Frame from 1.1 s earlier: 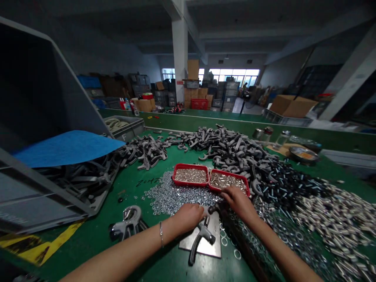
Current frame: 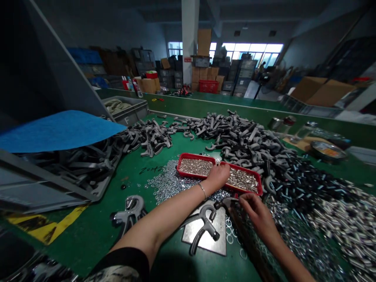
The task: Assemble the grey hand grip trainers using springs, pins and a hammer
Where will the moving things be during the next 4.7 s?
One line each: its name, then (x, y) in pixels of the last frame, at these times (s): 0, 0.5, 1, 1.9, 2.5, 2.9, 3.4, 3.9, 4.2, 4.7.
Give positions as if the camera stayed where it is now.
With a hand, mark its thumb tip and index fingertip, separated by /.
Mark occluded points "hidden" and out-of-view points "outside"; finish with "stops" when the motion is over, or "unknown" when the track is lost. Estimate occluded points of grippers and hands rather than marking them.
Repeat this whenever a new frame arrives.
wooden-handled hammer: (244, 233) (244, 233) (244, 233) (247, 232) (260, 247) (268, 256) stops
left hand: (227, 171)/(227, 171) (199, 196)/(201, 196) (195, 214)/(194, 218) (207, 237)/(209, 220) (193, 218)/(193, 204) (205, 234)/(203, 213) (189, 164)/(190, 166) (187, 163)/(189, 165) (187, 164)/(189, 165) (205, 216)/(203, 217)
right hand: (240, 198)/(238, 200) (218, 208)/(221, 215) (219, 209)/(218, 212) (237, 226)/(236, 223) (239, 206)/(242, 209) (239, 200)/(242, 203) (219, 180)/(220, 182) (204, 170)/(206, 170) (202, 167)/(205, 169) (212, 212)/(210, 217)

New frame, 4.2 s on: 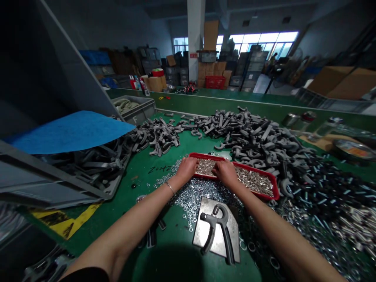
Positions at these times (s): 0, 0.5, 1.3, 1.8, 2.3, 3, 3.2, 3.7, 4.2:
wooden-handled hammer: (286, 266) (286, 266) (286, 266) (286, 266) (286, 266) (286, 266) (286, 266) (278, 263) (267, 258)
left hand: (196, 164)/(198, 165) (217, 220)/(214, 220) (217, 222)/(214, 223) (214, 225)/(212, 227) (212, 233)/(217, 229) (206, 230)/(211, 227) (209, 231)/(212, 224) (203, 166)/(201, 161) (201, 169)/(203, 168)
right hand: (211, 168)/(215, 169) (224, 217)/(223, 221) (223, 222)/(220, 228) (222, 229)/(219, 233) (221, 230)/(219, 233) (220, 230)/(217, 234) (225, 233)/(217, 228) unknown

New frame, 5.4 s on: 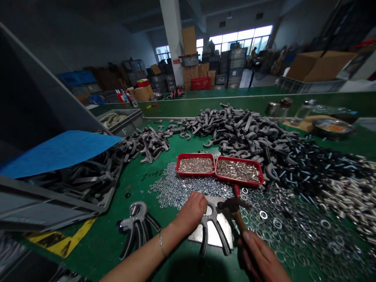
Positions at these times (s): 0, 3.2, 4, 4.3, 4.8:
grey hand grip trainer: (209, 218) (140, 222) stops
wooden-handled hammer: (246, 235) (250, 249) stops
short grey and black grip handle: hidden (189, 239) (186, 250) (188, 254) (198, 235)
steel spring: hidden hidden (205, 256) (209, 255) (219, 240)
left hand: (205, 203)/(206, 207) (177, 242)/(187, 237) (203, 252)/(201, 245) (204, 260)/(205, 255) (197, 249)/(201, 224)
right hand: (245, 234)/(239, 244) (316, 206)/(312, 210) (210, 248)/(215, 257) (209, 248)/(213, 257) (217, 241)/(219, 239)

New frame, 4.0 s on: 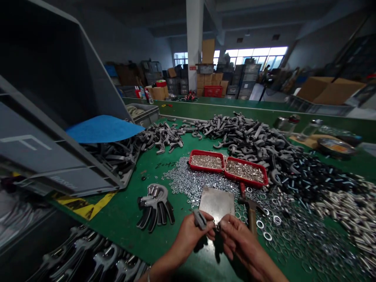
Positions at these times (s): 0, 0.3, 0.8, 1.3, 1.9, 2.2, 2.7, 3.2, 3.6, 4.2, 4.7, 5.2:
short grey and black grip handle: (200, 222) (201, 226) (209, 216) (218, 240) (212, 211) (225, 216) (225, 216) (219, 208) (222, 212) (222, 215) (224, 216) (218, 220)
steel spring: (216, 227) (219, 229) (229, 219) (221, 219) (211, 197) (220, 202) (218, 205) (214, 196) (215, 194) (215, 197) (221, 209) (215, 212)
black adjustment screw: hidden hidden hidden hidden hidden hidden hidden hidden (275, 190) (233, 217) (230, 220) (225, 227)
left hand: (216, 223)/(212, 221) (216, 230)/(215, 230) (208, 225)/(211, 207) (221, 253)/(227, 234) (221, 199)/(217, 205) (230, 204)/(230, 208) (229, 209)/(225, 205) (226, 199)/(224, 205) (224, 193)/(226, 200) (223, 199)/(225, 205) (226, 211)/(226, 213) (221, 213)/(222, 217)
right hand: (222, 221)/(224, 230) (219, 223)/(222, 232) (227, 218)/(227, 218) (218, 218)/(218, 217) (260, 220)/(260, 224) (239, 211)/(232, 211) (231, 224)/(229, 214) (294, 195)/(293, 195) (279, 192)/(278, 189) (235, 223)/(232, 216) (231, 211)/(229, 234) (225, 218)/(218, 244)

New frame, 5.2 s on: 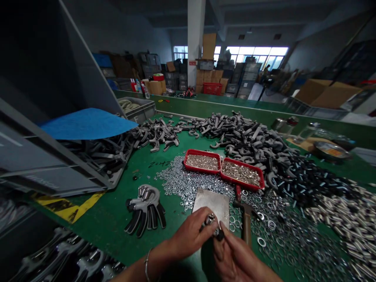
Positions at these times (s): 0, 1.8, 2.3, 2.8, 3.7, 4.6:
wooden-handled hammer: (247, 233) (247, 233) (249, 233) (250, 233) (254, 230) (247, 217)
short grey and black grip handle: (213, 227) (219, 226) (211, 207) (211, 207) (211, 208) (214, 214)
steel spring: (210, 219) (218, 219) (219, 204) (219, 204) (219, 204) (222, 210)
black adjustment screw: (219, 234) (220, 236) (212, 218) (212, 218) (212, 218) hidden
left hand: (216, 222)/(217, 225) (222, 217)/(223, 219) (234, 173)/(233, 173) (235, 171)/(232, 169) (213, 198)/(211, 201) (219, 225)/(213, 196)
right hand: (220, 227)/(211, 254) (225, 224)/(215, 245) unknown

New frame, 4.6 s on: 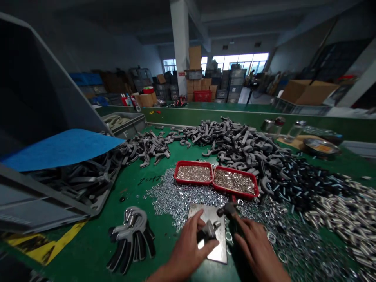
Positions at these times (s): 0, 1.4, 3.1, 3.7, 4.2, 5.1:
wooden-handled hammer: (241, 233) (252, 246) stops
short grey and black grip handle: (207, 231) (233, 241) (211, 279) outside (208, 264) (206, 231)
steel spring: (216, 226) (231, 227) (212, 249) (217, 268) (214, 246) (210, 219)
hooked grey and black grip handle: hidden (211, 202) (198, 262) (198, 276) (198, 252) (198, 221)
left hand: (213, 244)/(205, 211) (212, 200)/(207, 192) (200, 252)/(207, 250) outside/(205, 270) unknown
right hand: (235, 234)/(231, 218) (237, 225)/(219, 233) (207, 256)/(208, 263) unknown

